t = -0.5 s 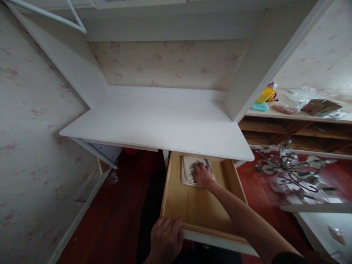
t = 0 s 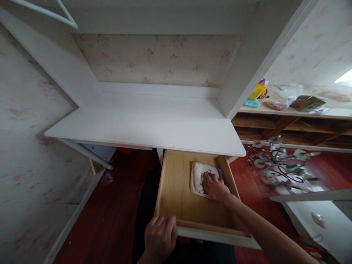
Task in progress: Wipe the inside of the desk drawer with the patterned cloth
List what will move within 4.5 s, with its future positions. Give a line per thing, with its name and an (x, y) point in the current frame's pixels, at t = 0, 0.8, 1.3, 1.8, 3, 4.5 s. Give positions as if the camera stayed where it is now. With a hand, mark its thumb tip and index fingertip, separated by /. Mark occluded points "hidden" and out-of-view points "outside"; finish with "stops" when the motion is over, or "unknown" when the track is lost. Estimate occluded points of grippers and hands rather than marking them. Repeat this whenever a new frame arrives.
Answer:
cream patterned cloth: (184, 176) (176, 193) (179, 167) hidden (178, 166) (181, 167)

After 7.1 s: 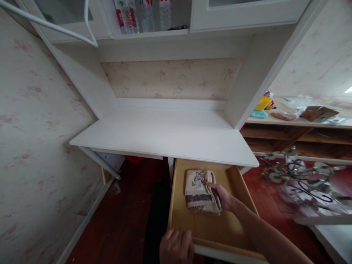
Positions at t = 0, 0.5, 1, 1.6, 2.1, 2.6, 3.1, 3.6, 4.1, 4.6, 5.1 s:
cream patterned cloth: (201, 191) (191, 177) (189, 175) (227, 182) (231, 228) (203, 216) (183, 192) (178, 173) (192, 177) (228, 186) (227, 227)
left hand: (187, 236)/(190, 232) (188, 237)/(191, 233) (185, 234)/(189, 230) (189, 236)/(191, 232) (189, 236)/(191, 232) (189, 236)/(190, 234) (190, 237)/(188, 241) (189, 237)/(189, 241) (189, 238)/(189, 241) stops
right hand: (206, 186)/(204, 191) (195, 188)/(192, 182) (190, 177)/(189, 177) (230, 186)/(225, 184) (247, 239)/(235, 227) (208, 225)/(206, 219) (179, 186)/(178, 186) (185, 184)/(181, 178) (192, 179)/(190, 178) (228, 189)/(226, 189) (237, 237)/(229, 228)

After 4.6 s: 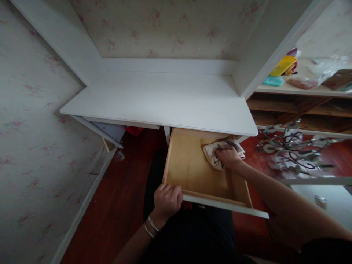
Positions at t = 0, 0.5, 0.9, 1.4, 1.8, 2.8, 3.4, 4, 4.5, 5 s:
cream patterned cloth: (221, 153) (214, 184) (189, 180) (183, 156) (180, 141) (210, 145) (222, 174) (197, 172) (176, 170) (178, 144)
right hand: (221, 155)/(219, 155) (222, 190)/(216, 184) (195, 189)/(192, 183) unknown

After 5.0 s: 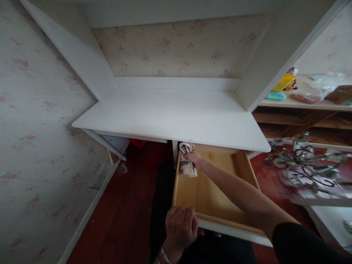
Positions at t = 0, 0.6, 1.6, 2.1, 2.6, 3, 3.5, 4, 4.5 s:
cream patterned cloth: (188, 160) (191, 157) (228, 187) (219, 204) (186, 186) (188, 161) (206, 159) (239, 171) (229, 211)
right hand: (185, 158)/(184, 155) (192, 162)/(187, 161) (240, 197)/(234, 194) (220, 209)/(218, 207) (182, 178)/(180, 177) (186, 158)/(185, 157) (207, 162)/(203, 162) (243, 178)/(237, 177) (240, 217)/(235, 214)

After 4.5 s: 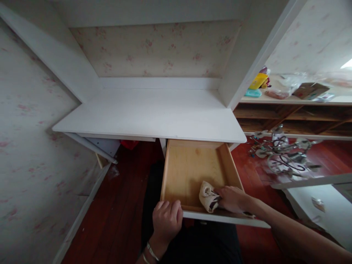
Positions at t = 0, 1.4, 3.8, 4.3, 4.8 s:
cream patterned cloth: (212, 198) (184, 192) (206, 204) (251, 181) (232, 170)
left hand: (178, 206)/(180, 205) (178, 206)/(179, 205) (161, 200)/(160, 194) (165, 192)/(163, 187) (166, 192)/(167, 191)
right hand: (221, 202)/(217, 200) (181, 191)/(179, 190) (219, 212)/(217, 214) (270, 198)/(256, 195) (238, 178)/(224, 170)

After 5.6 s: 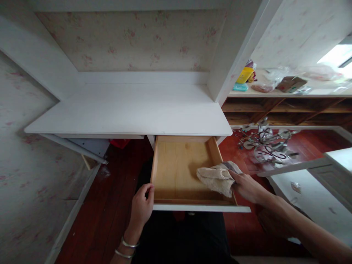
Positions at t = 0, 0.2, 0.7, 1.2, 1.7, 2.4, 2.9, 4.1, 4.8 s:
cream patterned cloth: (219, 178) (223, 195) (151, 199) (145, 195) (153, 146) (157, 202) (235, 192) (220, 178) (144, 197)
wooden drawer with white front: (189, 171) (189, 171) (189, 175) (189, 175) (185, 174) (187, 172) (187, 171) (186, 169) (187, 164)
left hand: (153, 187)/(154, 187) (150, 188)/(152, 187) (133, 199)/(132, 198) (147, 211)/(148, 203) (148, 212)/(147, 202) (146, 212)/(148, 210) (147, 210)/(147, 201) (148, 204)/(146, 195) (156, 195)/(151, 186)
right hand: (235, 183)/(223, 175) (240, 200)/(229, 196) (164, 202)/(160, 196) (151, 204)/(141, 195) (158, 150)/(152, 143) (175, 201)/(164, 200) (253, 186)/(238, 180) (240, 180)/(224, 170) (141, 215)/(133, 202)

